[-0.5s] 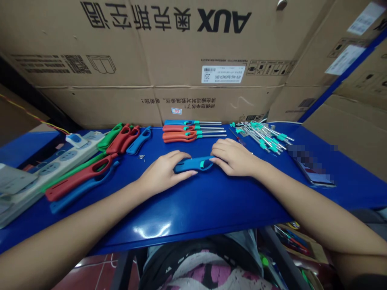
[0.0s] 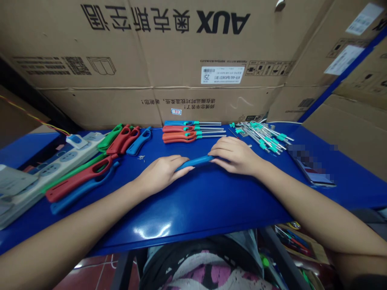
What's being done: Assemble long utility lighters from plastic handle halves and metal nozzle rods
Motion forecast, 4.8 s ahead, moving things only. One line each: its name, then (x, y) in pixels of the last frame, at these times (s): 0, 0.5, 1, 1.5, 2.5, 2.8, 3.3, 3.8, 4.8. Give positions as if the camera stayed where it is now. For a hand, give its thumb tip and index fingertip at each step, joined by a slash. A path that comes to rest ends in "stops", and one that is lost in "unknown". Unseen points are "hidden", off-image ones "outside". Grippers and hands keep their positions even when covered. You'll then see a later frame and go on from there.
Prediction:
right hand: (213, 162)/(209, 157) (207, 167)/(205, 163) (209, 164)/(206, 155) (208, 163)/(208, 163) (208, 162)/(206, 159) (207, 164)/(205, 160) (206, 166)/(208, 167) (210, 161)/(211, 160) (236, 137)/(241, 136)

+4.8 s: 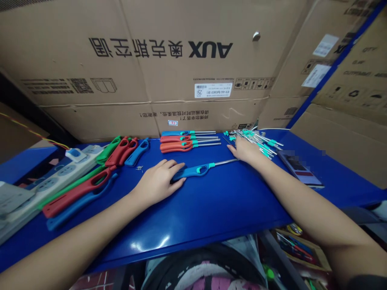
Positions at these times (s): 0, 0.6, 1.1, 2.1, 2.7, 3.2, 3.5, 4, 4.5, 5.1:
blue utility lighter: (201, 170) (198, 176) (194, 177) (204, 170) (204, 170) (204, 170) (204, 170) (196, 174) stops
small red-handled screwdriver: (233, 144) (162, 158) (173, 155) (193, 151) (193, 151) (195, 150) (192, 146) (184, 153) (187, 151) (186, 155)
left hand: (184, 178)/(185, 166) (188, 185)/(195, 175) (190, 185)/(196, 177) (189, 170)/(186, 165) (187, 168)/(186, 168) (188, 170)/(186, 172) (190, 173)/(188, 176) (191, 176)/(190, 173) (192, 183)/(193, 169) (191, 183)/(194, 174)
right hand: (230, 144)/(235, 143) (165, 160)/(169, 157) unknown

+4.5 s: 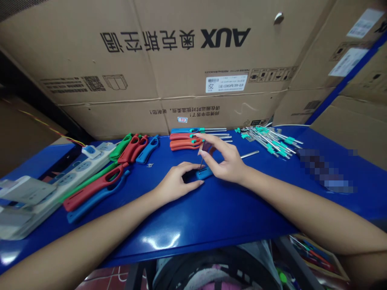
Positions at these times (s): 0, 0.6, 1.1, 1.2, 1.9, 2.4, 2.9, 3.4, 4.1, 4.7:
small red-handled screwdriver: (205, 151) (204, 154) (202, 152) (202, 155) (202, 156) (202, 157) (203, 159) (203, 162) (204, 160) (201, 157)
right hand: (204, 154)/(195, 137) (201, 159)/(191, 141) (199, 157)/(192, 145) (203, 153)/(190, 142) (203, 155)/(192, 145) (203, 152)/(191, 146) (198, 158)/(194, 154) (199, 159)/(194, 152) (200, 157)/(197, 152) (200, 154)/(190, 148)

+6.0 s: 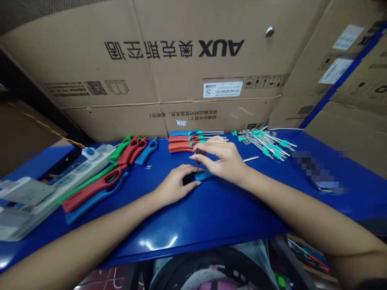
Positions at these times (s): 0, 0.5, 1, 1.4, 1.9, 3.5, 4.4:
blue utility lighter: (207, 175) (200, 181) (207, 170) (199, 148) (194, 130) stops
small red-handled screwdriver: (198, 159) (226, 141) (249, 126) (249, 134) (247, 138) hidden hidden
left hand: (200, 182)/(204, 172) (202, 185)/(205, 177) (191, 181)/(194, 171) (178, 150)/(187, 147) (176, 131)/(184, 128) (165, 130)/(167, 128) (145, 150)/(133, 151)
right hand: (192, 157)/(193, 157) (185, 165)/(186, 162) (238, 125)/(237, 126) (242, 132)/(239, 134) (240, 135)/(236, 138) (233, 149)/(229, 148) (230, 143)/(228, 146)

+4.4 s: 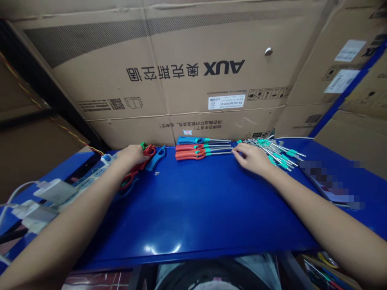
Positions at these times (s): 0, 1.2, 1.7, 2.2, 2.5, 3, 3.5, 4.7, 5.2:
red plastic handle half: (138, 161) (206, 175) (215, 191) (216, 187) (215, 186) (214, 185) (210, 186) stops
left hand: (154, 157)/(144, 158) (198, 180)/(199, 168) (201, 181)/(200, 167) (208, 196)/(211, 179) (206, 193)/(209, 185) (203, 192)/(205, 186) (198, 189)/(198, 184) stops
right hand: (234, 152)/(232, 154) (219, 178)/(222, 176) (223, 182)/(233, 183) (231, 160)/(228, 163) (256, 145)/(256, 146) (266, 155)/(267, 152) (260, 144)/(262, 143) (258, 140)/(259, 140) (258, 147)/(257, 146)

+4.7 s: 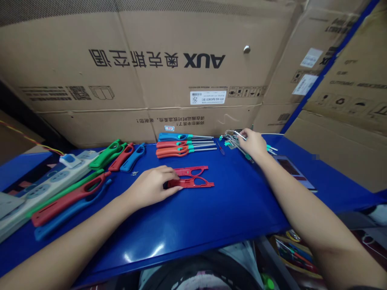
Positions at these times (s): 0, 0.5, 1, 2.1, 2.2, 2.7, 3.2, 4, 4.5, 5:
metal nozzle rod with wires: (243, 137) (242, 142) (236, 136) (205, 177) (205, 177) (205, 180) (204, 179) (204, 181) (197, 182) (195, 183)
left hand: (180, 187)/(181, 182) (181, 187)/(181, 182) (177, 186)/(177, 182) (183, 172)/(183, 172) (183, 175)/(184, 171) (181, 179)/(184, 177) (179, 178)/(183, 179) (182, 177)/(182, 178) (181, 176)/(183, 177) (180, 179)/(182, 181)
right hand: (238, 137)/(239, 137) (238, 143)/(237, 142) (231, 137)/(232, 137) (208, 178)/(205, 179) (208, 179)/(207, 177) (208, 183)/(209, 181) (208, 181)/(210, 181) (209, 180)/(212, 182) (198, 185)/(195, 182) (198, 185)/(195, 184)

